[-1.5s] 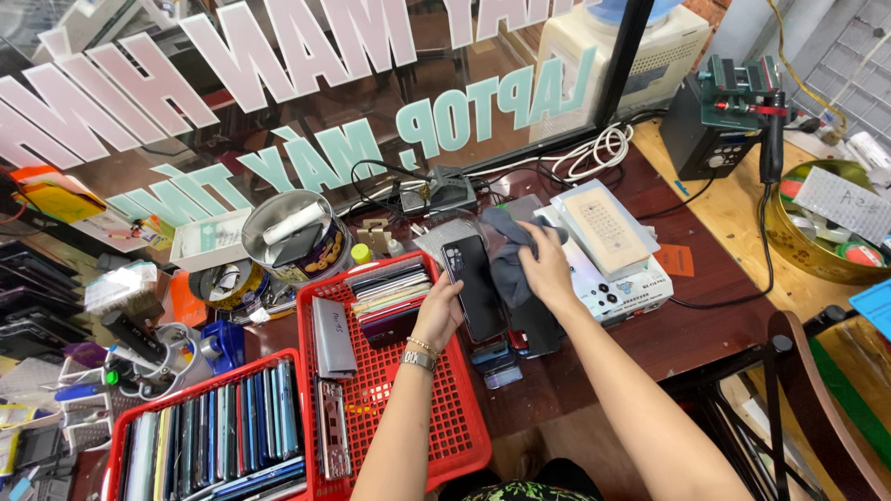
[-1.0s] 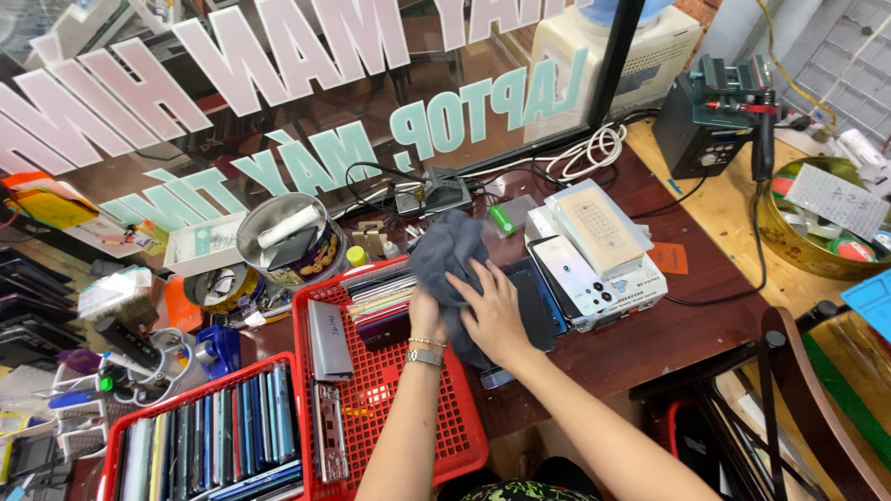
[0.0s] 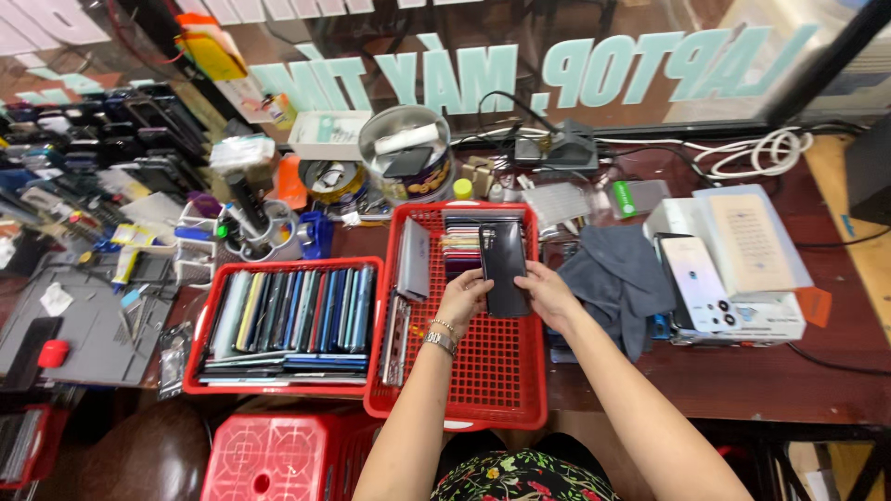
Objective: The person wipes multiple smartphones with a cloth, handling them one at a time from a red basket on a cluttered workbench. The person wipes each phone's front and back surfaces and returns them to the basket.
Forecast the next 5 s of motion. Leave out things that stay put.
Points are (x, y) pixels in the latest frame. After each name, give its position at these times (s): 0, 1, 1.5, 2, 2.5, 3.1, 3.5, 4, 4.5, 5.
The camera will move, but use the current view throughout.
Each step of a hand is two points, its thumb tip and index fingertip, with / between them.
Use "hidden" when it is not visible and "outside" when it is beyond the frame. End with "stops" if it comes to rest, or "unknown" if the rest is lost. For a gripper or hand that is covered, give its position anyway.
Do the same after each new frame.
gray cleaning cloth: (617, 283) (617, 283) (617, 283) (617, 283) (597, 270) (676, 266) (663, 270) (650, 278) (637, 281) (622, 290)
glossy black phone back cover: (504, 267) (414, 245) (469, 261) (480, 266) stops
gray phone back cover: hidden hidden hidden hidden hidden (575, 260) (575, 260) (573, 270) (551, 268) (561, 271)
left hand: (490, 281)/(492, 271) (407, 268)/(403, 256) (452, 271)/(453, 265) (467, 264)/(462, 238) (556, 252)/(553, 243) (585, 287)/(559, 249) (589, 290)/(562, 238) (570, 272)/(551, 237) (541, 241)/(537, 235) (530, 245)/(531, 233)
right hand: (516, 277)/(511, 262) (426, 265)/(429, 247) (491, 271)/(488, 267) (530, 247)/(537, 226) (618, 262)/(621, 241) (726, 263)/(729, 240) (713, 265)/(714, 243) (697, 274)/(698, 253) (679, 275)/(676, 257) (653, 281)/(653, 263)

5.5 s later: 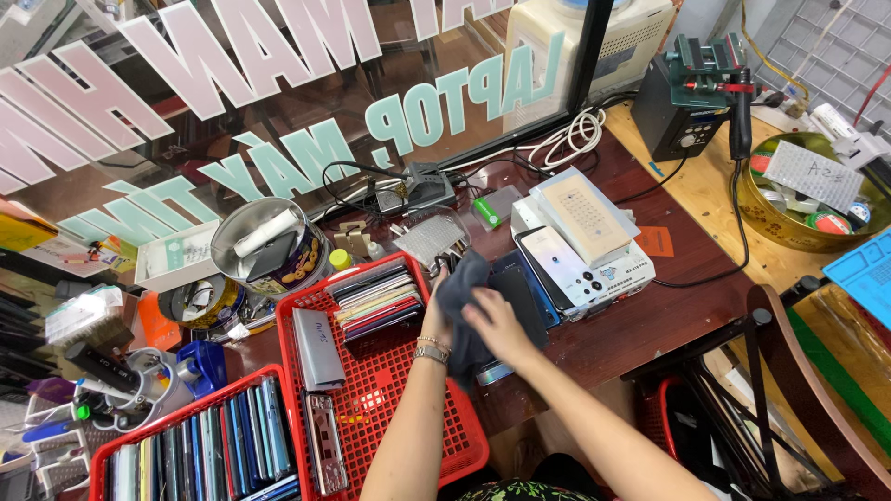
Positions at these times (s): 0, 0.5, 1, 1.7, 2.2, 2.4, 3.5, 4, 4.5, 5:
gray cleaning cloth: (465, 303) (498, 279) (468, 315) (513, 293) (492, 285) (455, 285) (501, 308) stops
gray phone back cover: (445, 269) (461, 311) (468, 294) (478, 271) hidden hidden (432, 299) (411, 298) (376, 329) (378, 333)
dark slate-blue phone back cover: hidden (431, 288) (427, 293) (420, 301) (446, 308) (440, 310) (406, 323) (354, 360) (364, 373) (349, 362)
left hand: (440, 270)/(464, 272) (456, 301)/(457, 289) (434, 285)/(447, 282) (393, 276)/(426, 267) (434, 288)/(447, 289) (426, 276)/(441, 269) (377, 306)/(399, 300) (338, 350)/(360, 334) (351, 363)/(350, 356) (328, 339)/(344, 342)
right hand: (468, 312)/(473, 290) (497, 263)/(504, 241) (465, 291)/(469, 269) (518, 265)/(508, 263) (492, 261)/(503, 240) (459, 286)/(468, 259) (458, 299)/(457, 294) (435, 309)/(426, 298) (394, 329)/(387, 327) (342, 382)/(346, 353)

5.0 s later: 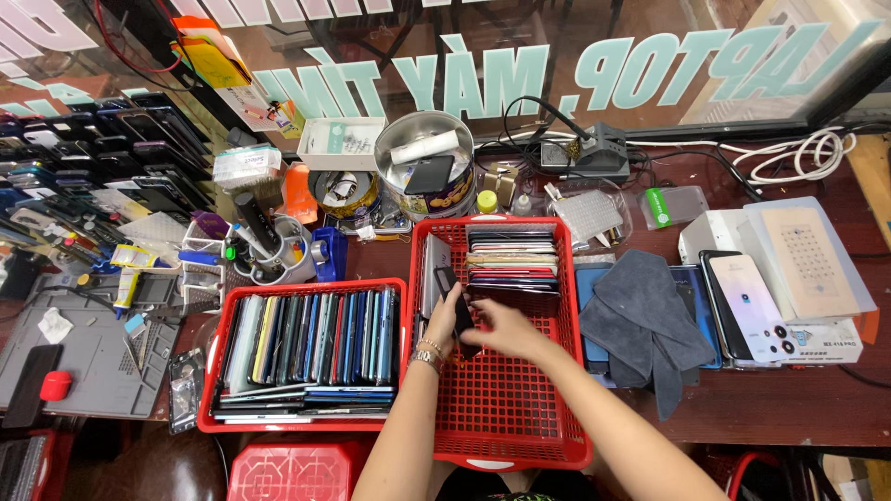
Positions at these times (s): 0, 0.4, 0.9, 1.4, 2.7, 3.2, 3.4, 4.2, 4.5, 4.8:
gray cleaning cloth: (643, 320) (643, 320) (643, 320) (622, 305) (662, 304) (658, 301) (649, 308) (638, 283) (655, 316) (665, 307)
dark slate-blue phone back cover: (457, 309) (446, 278) stops
blue phone back cover: (589, 299) (589, 299) (589, 299) (589, 299) (598, 276) (607, 298) (613, 316) (576, 280) (550, 303) (529, 308)
left hand: (458, 283)/(465, 290) (439, 282)/(423, 270) (430, 276)/(427, 265) (564, 273)/(571, 267) (606, 281)/(610, 269) (617, 294)/(630, 284) (628, 304)/(643, 295) (583, 277)/(596, 274) (535, 303)/(540, 296) (509, 305)/(509, 293)
right hand: (466, 334)/(474, 305) (436, 311)/(454, 285) (443, 311)/(448, 282) (622, 330)/(634, 276) (689, 312)/(704, 275) (684, 289)/(696, 256) (667, 282)/(670, 260) (644, 287)/(649, 255) (647, 317)/(652, 284) (571, 306)/(563, 289)

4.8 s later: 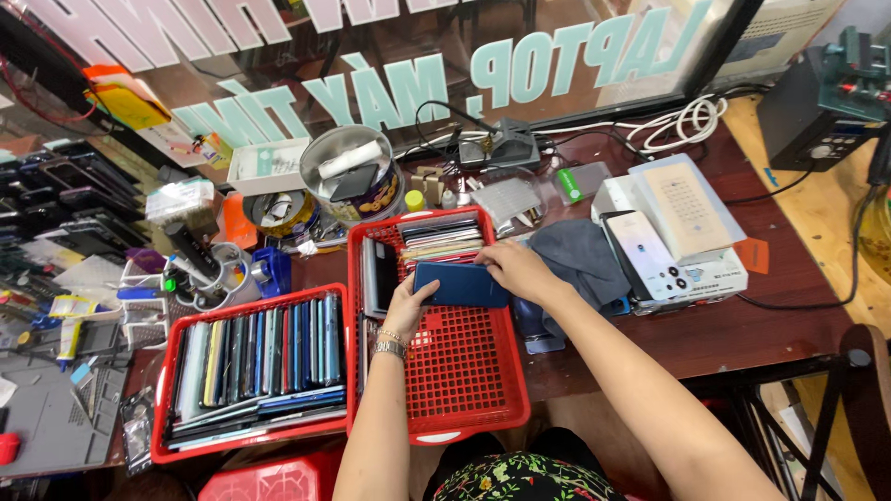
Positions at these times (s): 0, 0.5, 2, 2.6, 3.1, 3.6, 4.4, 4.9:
blue phone back cover: (461, 284) (433, 301) (443, 277) stops
iridescent white phone back cover: (646, 255) (646, 255) (646, 255) (648, 247) (649, 239) (638, 239) (627, 223) (560, 237)
black patterned phone back cover: hidden hidden hidden hidden hidden hidden (638, 258) (624, 238)
left hand: (436, 282)/(437, 272) (423, 312)/(416, 304) (507, 234)/(493, 209) (621, 260)/(622, 253) (628, 267)/(665, 214) (630, 266)/(666, 221) (623, 254)/(651, 197) (572, 217)/(571, 215)
right hand: (487, 272)/(479, 258) (463, 294)/(456, 289) (589, 239)/(601, 221) (663, 278)/(693, 268) (664, 259)/(676, 248) (685, 250)/(676, 240) (668, 265)/(680, 261) (645, 264)/(670, 248)

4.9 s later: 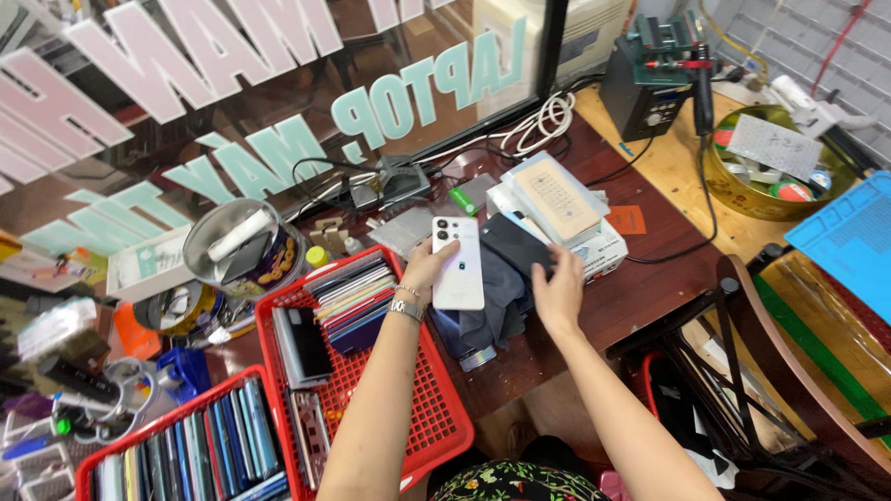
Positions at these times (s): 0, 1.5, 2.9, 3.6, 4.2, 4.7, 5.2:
gray cleaning cloth: (494, 299) (445, 240) (445, 302) (452, 300) (452, 300) (452, 300) (434, 297)
iridescent white phone back cover: (457, 263) (434, 289) (401, 301) (387, 304) (386, 337) (382, 338) (366, 338)
left hand: (458, 243)/(458, 241) (417, 288)/(422, 266) (387, 319)/(379, 288) (328, 317)/(327, 301) (334, 364)/(331, 359) (334, 362)/(332, 362) (392, 294)/(396, 292)
right hand: (531, 267)/(548, 247) (440, 268)/(452, 228) (420, 301)/(424, 288) (380, 314)/(379, 306) (369, 326)/(362, 321) (367, 319)/(364, 312) (440, 321)/(436, 267)

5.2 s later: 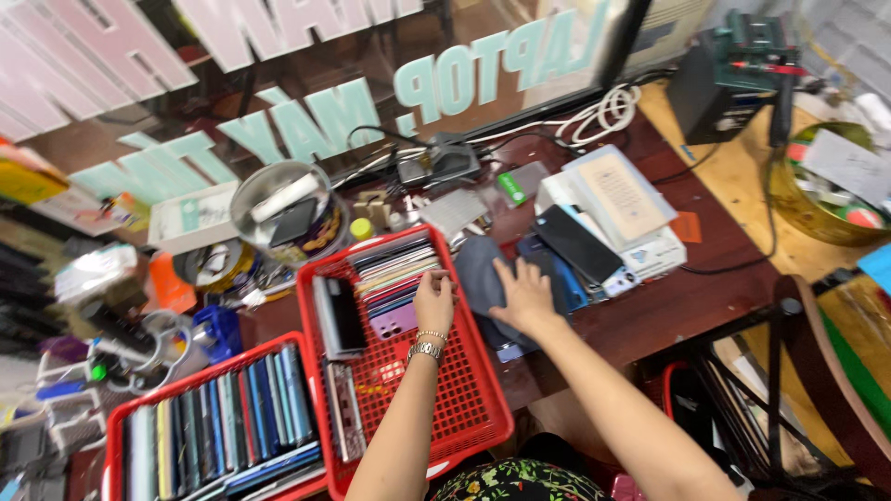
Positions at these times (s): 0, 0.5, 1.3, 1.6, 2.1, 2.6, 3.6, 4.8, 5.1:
gray cleaning cloth: (487, 285) (562, 244) (684, 243) (574, 225) (567, 241) (554, 241) (572, 283) stops
black patterned phone back cover: (578, 244) (573, 243) (566, 242) (547, 248) (506, 261) (496, 272) (479, 266) (510, 275) (472, 271)
left hand: (446, 278)/(448, 276) (497, 248)/(499, 253) (551, 241)/(548, 239) (539, 250)/(536, 225) (488, 266)/(488, 240) (477, 276)/(482, 247) (466, 271)/(467, 246) (491, 270)/(471, 243) (452, 261)/(450, 251)
right hand: (495, 311)/(497, 255) (606, 231)/(605, 207) (707, 233)/(703, 210) (569, 257)/(578, 223) (572, 222)/(571, 201) (560, 209)/(557, 196) (504, 259)/(498, 238) (531, 252)/(496, 263) (474, 293)/(480, 251)

